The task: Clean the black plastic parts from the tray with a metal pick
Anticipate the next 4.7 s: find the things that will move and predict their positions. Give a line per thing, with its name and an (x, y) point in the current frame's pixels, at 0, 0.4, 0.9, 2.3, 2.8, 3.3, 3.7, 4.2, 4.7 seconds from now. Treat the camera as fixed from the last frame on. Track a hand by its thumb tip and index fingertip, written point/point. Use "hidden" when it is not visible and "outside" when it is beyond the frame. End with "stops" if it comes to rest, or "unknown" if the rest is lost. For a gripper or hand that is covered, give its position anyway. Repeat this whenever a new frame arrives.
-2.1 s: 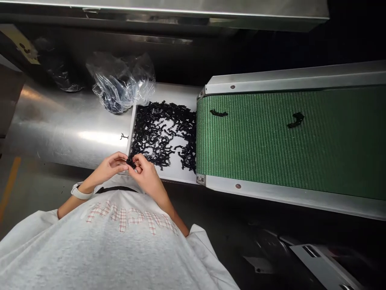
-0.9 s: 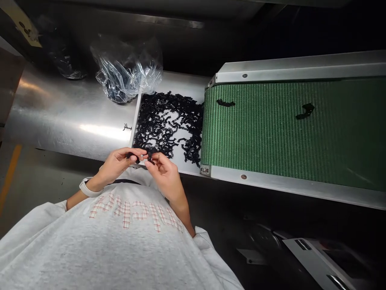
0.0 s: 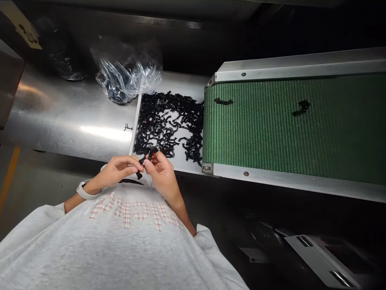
curved black plastic part: (139, 172) (133, 152) (130, 164) (129, 176) (129, 175) (131, 174) (134, 175) (134, 170) (139, 172)
curved black plastic part: (150, 154) (147, 156) (142, 163) (141, 185) (140, 182) (141, 175) (143, 174) (144, 170) (149, 172)
thin metal pick: hidden hidden hidden hidden hidden (165, 204) (166, 203) (167, 197) (177, 198)
left hand: (138, 169)/(141, 171) (131, 158)/(134, 159) (126, 165)/(128, 168) (121, 190)/(125, 205) (122, 189)/(130, 203) (127, 188)/(139, 204) (131, 186)/(145, 199) (131, 183)/(145, 194) (136, 184)/(151, 197)
right hand: (142, 157)/(147, 164) (142, 163)/(142, 169) (139, 170)/(137, 177) unknown

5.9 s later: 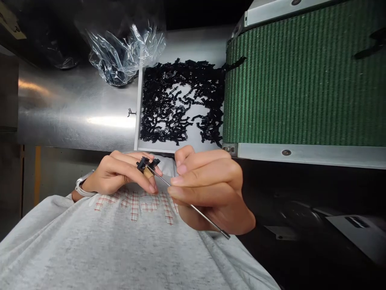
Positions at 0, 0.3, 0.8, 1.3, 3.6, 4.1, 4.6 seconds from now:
curved black plastic part: (143, 164) (141, 165) (137, 163) (137, 165) (134, 151) (134, 150) (138, 152)
curved black plastic part: (154, 164) (152, 165) (148, 164) (147, 165) (144, 166) (145, 164) (148, 158)
thin metal pick: (188, 201) (183, 205) (176, 201) (173, 205) hidden hidden (187, 192)
left hand: (138, 177)/(156, 194) (138, 178)/(152, 197) (135, 178)/(148, 193) (134, 180)/(149, 195) (125, 168)/(126, 180) (128, 164)/(133, 180) (136, 170)/(148, 186)
right hand: (183, 169)/(169, 198) (170, 176)/(165, 196) (168, 167)/(149, 197) (155, 170)/(171, 197) unknown

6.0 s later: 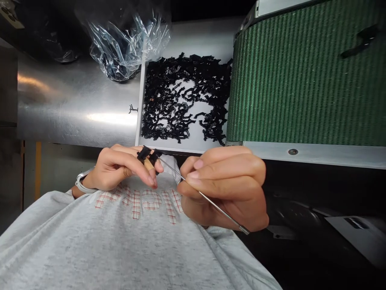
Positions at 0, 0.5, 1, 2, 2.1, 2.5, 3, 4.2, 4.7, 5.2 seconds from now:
curved black plastic part: (144, 153) (141, 153) (144, 158) (142, 154) (141, 154) (138, 152) (142, 155) (144, 152) (144, 151) (150, 158)
curved black plastic part: (154, 159) (152, 158) (154, 162) (151, 159) (151, 158) (149, 157) (152, 170) (152, 169) (152, 166) (156, 180)
thin metal pick: hidden (199, 190) (204, 197) (196, 194) (195, 194) (236, 214) (176, 154) (174, 154) (175, 151) (168, 151)
left hand: (142, 172)/(157, 189) (141, 171)/(154, 188) (142, 176)/(151, 192) (139, 173)/(154, 190) (138, 172)/(153, 189) (137, 169)/(145, 187) (131, 170)/(132, 187) (133, 165)/(127, 174) (135, 164)/(129, 174) (142, 168)/(144, 186)

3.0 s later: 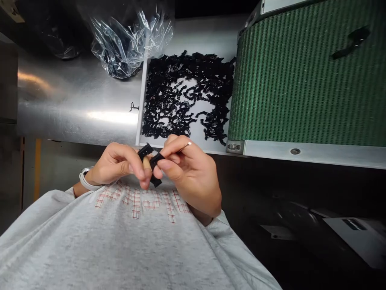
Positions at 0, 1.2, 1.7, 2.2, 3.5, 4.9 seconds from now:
curved black plastic part: (145, 151) (147, 148) (147, 147) (152, 155) stops
curved black plastic part: (155, 167) (155, 166) (155, 163) (159, 177) (161, 171) (161, 170)
thin metal pick: (179, 151) (178, 151) (178, 148) (171, 148) (173, 149) (182, 153)
left hand: (134, 167)/(134, 184) (136, 162)/(128, 171) (138, 160)/(131, 171) (145, 165)/(146, 183) (143, 166)/(142, 180) (142, 168)/(135, 184)
right hand: (157, 160)/(161, 163) (157, 157)/(164, 161) (157, 157)/(164, 155) (147, 155)/(161, 162) (164, 153)/(160, 161) (162, 163)/(166, 162)

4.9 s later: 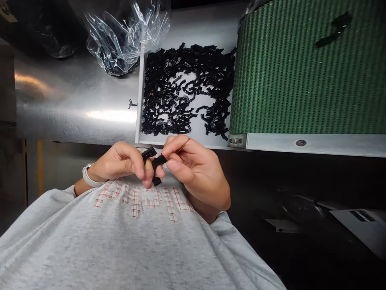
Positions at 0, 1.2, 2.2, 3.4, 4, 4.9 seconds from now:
curved black plastic part: (148, 154) (141, 150) (146, 153) (154, 155) (155, 152) (154, 147)
curved black plastic part: (157, 167) (161, 163) (163, 152) (171, 154) (172, 151) (166, 145)
thin metal pick: (179, 149) (183, 147) (183, 138) (174, 147) (179, 144) (187, 140)
left hand: (138, 165)/(133, 182) (139, 155)/(156, 136) (146, 154)/(156, 172) (156, 160)/(150, 176) (160, 159)/(163, 171) (156, 156)/(167, 162)
right hand: (158, 160)/(163, 159) (169, 150)/(169, 159) (171, 139)/(169, 145) (150, 158)/(150, 147) (153, 152)/(157, 140) (172, 138)/(163, 137)

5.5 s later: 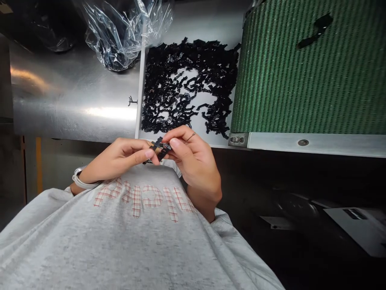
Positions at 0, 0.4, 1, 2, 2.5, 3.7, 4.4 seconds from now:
curved black plastic part: (154, 148) (151, 150) (158, 145) (153, 141) (152, 144) (150, 149) (163, 181)
curved black plastic part: (164, 151) (163, 151) (163, 140) (162, 132) (160, 132) (162, 142) (183, 186)
thin metal pick: (186, 142) (184, 140) (181, 143) (176, 140) (172, 143) (184, 141) (226, 168)
left hand: (157, 152)/(161, 168) (154, 151)/(155, 168) (165, 153)/(160, 164) (156, 134)/(164, 153) (156, 135)/(162, 155) (159, 136)/(158, 158) (185, 151)/(168, 202)
right hand: (168, 137)/(163, 142) (167, 136)/(163, 139) (158, 140)/(156, 137) (141, 159)/(157, 127) (164, 134)/(158, 127) (169, 133)/(162, 139) (196, 165)/(180, 164)

